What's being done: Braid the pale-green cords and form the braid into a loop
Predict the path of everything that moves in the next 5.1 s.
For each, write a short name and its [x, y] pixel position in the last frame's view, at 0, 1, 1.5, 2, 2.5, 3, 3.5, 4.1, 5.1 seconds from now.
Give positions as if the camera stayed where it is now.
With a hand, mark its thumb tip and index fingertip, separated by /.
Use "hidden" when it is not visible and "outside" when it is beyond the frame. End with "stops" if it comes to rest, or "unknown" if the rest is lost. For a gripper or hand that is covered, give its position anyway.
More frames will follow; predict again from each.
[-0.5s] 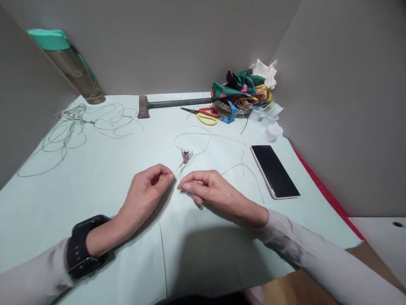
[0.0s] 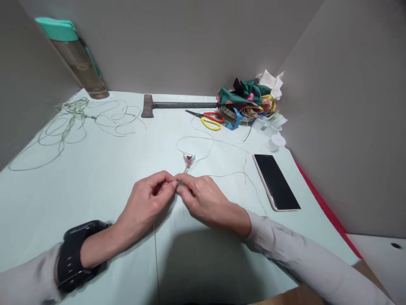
pale-green braiding cords: [184, 173] [179, 180] [178, 180] [178, 180] [178, 182] [179, 182] [179, 183] [184, 177] [186, 178]
right hand: [179, 186]/[173, 188] [180, 181]/[176, 183] [178, 180]/[174, 183] [180, 180]/[178, 183] [182, 175]/[181, 184] [183, 179]/[180, 186] [182, 181]/[179, 185] [184, 186]/[181, 189] [193, 193]/[190, 184]

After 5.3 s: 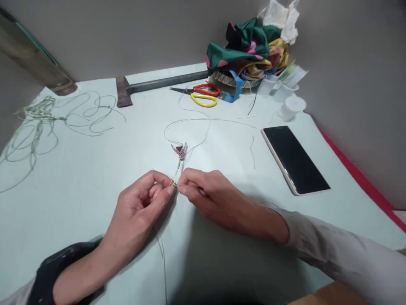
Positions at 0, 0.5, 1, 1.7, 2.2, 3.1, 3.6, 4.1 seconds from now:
pale-green braiding cords: [177, 175] [179, 173] [182, 172] [178, 175] [171, 183] [170, 182] [174, 177] [177, 182]
left hand: [175, 184]/[170, 192] [173, 188]/[169, 200] [171, 189]/[165, 202] [174, 186]/[173, 188] [174, 186]/[169, 200] [170, 182]/[167, 198] [171, 184]/[168, 200] [177, 187]/[172, 201]
right hand: [183, 187]/[187, 196] [202, 181]/[206, 188] [214, 159]/[214, 168] [196, 206]/[181, 211] [168, 172]/[167, 178] [176, 178]/[177, 183] [182, 195]/[178, 200] [226, 201]/[221, 199]

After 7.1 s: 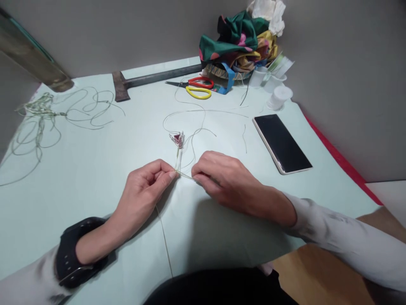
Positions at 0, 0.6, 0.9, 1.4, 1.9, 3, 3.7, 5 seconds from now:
pale-green braiding cords: [178, 168] [178, 162] [177, 164] [177, 165] [179, 161] [176, 164] [176, 159] [174, 168]
right hand: [195, 174]/[194, 181] [208, 199]/[213, 205] [276, 212]/[300, 233] [181, 174]/[181, 171] [195, 163]/[196, 171] [192, 177]/[184, 183] [182, 183]/[179, 181] [175, 164]/[173, 170]

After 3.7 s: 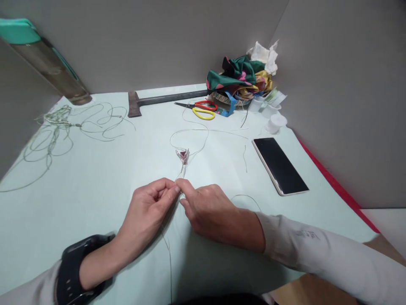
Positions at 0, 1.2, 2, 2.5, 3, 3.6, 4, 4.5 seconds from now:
pale-green braiding cords: [181, 175] [179, 184] [183, 180] [181, 179] [187, 175] [185, 176] [184, 186] [181, 186]
right hand: [185, 199]/[182, 196] [180, 180]/[178, 185] [247, 212]/[273, 239] [186, 192]/[185, 190] [206, 165]/[209, 173] [206, 202]/[199, 210] [183, 182]/[184, 191] [186, 182]/[179, 187]

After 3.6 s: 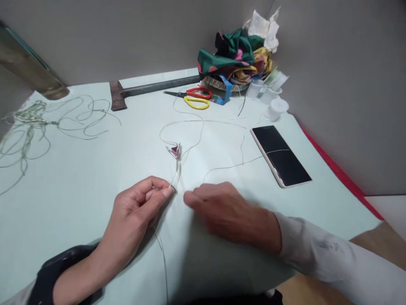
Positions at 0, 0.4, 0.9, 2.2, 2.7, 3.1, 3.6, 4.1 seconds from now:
pale-green braiding cords: [177, 174] [176, 185] [172, 185] [176, 182] [175, 180] [175, 178] [180, 175] [176, 174]
left hand: [173, 186]/[169, 196] [176, 188]/[176, 200] [170, 184]/[169, 196] [175, 187]/[172, 201] [174, 186]/[169, 200] [171, 186]/[170, 186] [170, 187]/[163, 201] [171, 187]/[168, 193]
right hand: [201, 199]/[194, 209] [174, 182]/[176, 191] [178, 180]/[171, 186] [202, 214]/[205, 218] [259, 180]/[246, 179] [184, 186]/[191, 198] [206, 157]/[208, 165] [206, 209]/[192, 218]

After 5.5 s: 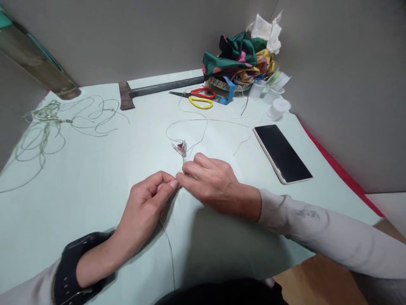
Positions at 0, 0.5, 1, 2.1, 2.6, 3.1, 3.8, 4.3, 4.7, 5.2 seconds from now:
left hand: [178, 178]/[175, 194] [179, 177]/[175, 189] [177, 178]/[173, 187] [178, 184]/[171, 195] [177, 186]/[172, 197] unknown
right hand: [184, 174]/[185, 182] [178, 177]/[175, 181] [178, 177]/[177, 181] [257, 183]/[255, 187] [218, 193]/[225, 204] [191, 193]/[187, 199] [212, 161]/[214, 169] [214, 164]/[212, 170] [209, 194]/[200, 206] [205, 203]/[205, 215]

